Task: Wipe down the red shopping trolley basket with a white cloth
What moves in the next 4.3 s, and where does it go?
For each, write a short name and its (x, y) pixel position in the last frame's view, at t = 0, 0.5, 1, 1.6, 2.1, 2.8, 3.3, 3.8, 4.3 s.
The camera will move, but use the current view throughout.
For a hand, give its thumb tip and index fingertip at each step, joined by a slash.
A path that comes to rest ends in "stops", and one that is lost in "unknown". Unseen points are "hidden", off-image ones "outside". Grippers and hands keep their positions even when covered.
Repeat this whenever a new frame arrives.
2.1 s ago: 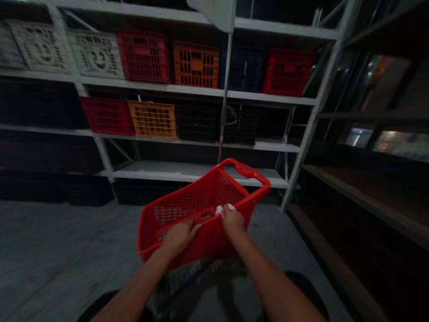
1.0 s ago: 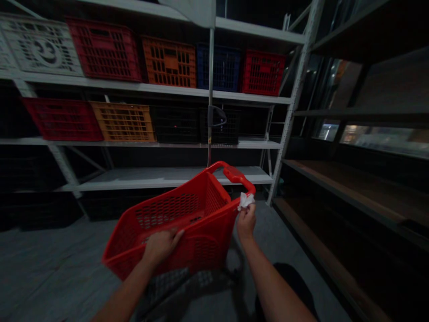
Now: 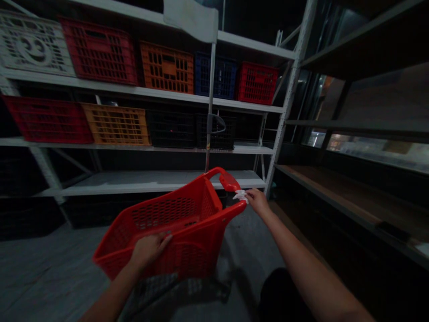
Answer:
red shopping trolley: (170, 233) (171, 224) (170, 224) (170, 222) (172, 219) (174, 216) (174, 216) (172, 213) (170, 215)
white cloth: (241, 195) (228, 193) (224, 195) (230, 198) (225, 214) (235, 190) (230, 194) (220, 193) (205, 194)
left hand: (169, 236)/(165, 239) (212, 221)/(205, 221) (212, 221)/(203, 226) (213, 220)/(204, 224) (215, 213)/(205, 217) (200, 220)/(195, 220) (188, 221)/(187, 221) (212, 222)/(208, 219) (217, 217)/(207, 220)
right hand: (246, 196)/(242, 195) (232, 195)/(229, 198) (227, 195)/(226, 197) (236, 199)/(233, 203) (233, 217)/(227, 217) (236, 189)/(237, 189) (232, 192)/(232, 194) (221, 196)/(218, 196) (206, 193)/(203, 195)

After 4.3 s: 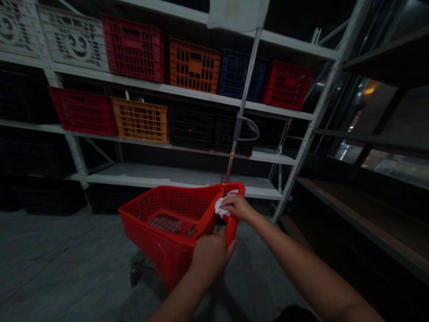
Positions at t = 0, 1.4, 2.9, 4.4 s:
red shopping trolley: (182, 227) (182, 224) (197, 223) (200, 222)
white cloth: (221, 207) (212, 207) (235, 212) (240, 216)
left hand: (235, 239)/(222, 239) (203, 254)/(193, 248) (190, 244)/(189, 229) (184, 243)/(185, 227)
right hand: (223, 206)/(220, 207) (221, 204)/(215, 208) (237, 230)/(235, 216) (245, 214)/(238, 213)

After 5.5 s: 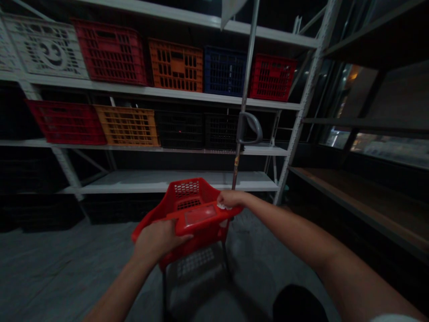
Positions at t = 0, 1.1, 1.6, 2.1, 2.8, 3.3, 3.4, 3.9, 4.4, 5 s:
red shopping trolley: (192, 218) (192, 218) (197, 217) (199, 217) (201, 216) (196, 213) (195, 213) (191, 212) (197, 214) (194, 216)
white cloth: (223, 206) (238, 204) (242, 207) (241, 216) (236, 216) (232, 221) (225, 226) (221, 219) (216, 216) (209, 213)
right hand: (224, 204)/(225, 209) (245, 206)/(240, 206) (243, 214)/(240, 209) (246, 210)/(241, 211) (237, 211)/(237, 219) (230, 216)/(227, 215) (228, 222)/(225, 217) (220, 218)/(216, 214) unknown

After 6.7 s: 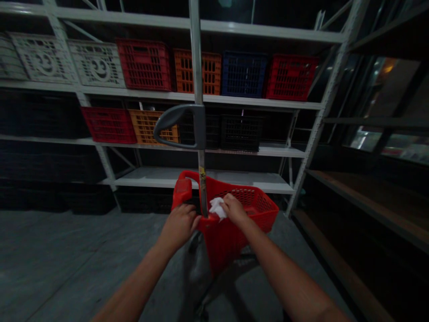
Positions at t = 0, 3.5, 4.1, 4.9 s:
red shopping trolley: (225, 221) (234, 235) (235, 225) (230, 219)
white cloth: (218, 207) (212, 195) (214, 226) (248, 230)
left hand: (201, 217)/(198, 218) (196, 227)/(185, 229) (198, 214)/(188, 216) (194, 205)/(183, 207)
right hand: (221, 205)/(218, 205) (210, 197)/(208, 199) (219, 228)/(213, 226) (251, 229)/(245, 224)

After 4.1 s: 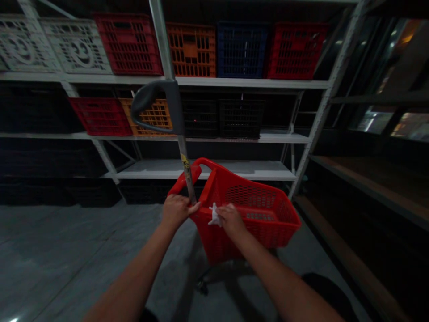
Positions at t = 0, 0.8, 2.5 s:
red shopping trolley: (236, 213) (231, 207) (228, 202)
white cloth: (214, 215) (250, 217) (211, 206)
left hand: (198, 203)/(188, 206) (194, 195)/(183, 197) (194, 193)/(182, 195)
right hand: (220, 216)/(213, 215) (252, 216)/(246, 211) (217, 205)/(211, 201)

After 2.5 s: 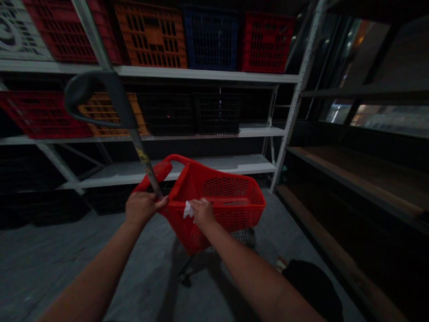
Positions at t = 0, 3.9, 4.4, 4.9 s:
red shopping trolley: (208, 202) (198, 208) stops
white cloth: (189, 209) (219, 203) (194, 205) (201, 201)
right hand: (195, 207)/(188, 203) (221, 207)/(214, 199) (200, 209)/(193, 203) (205, 204)/(201, 202)

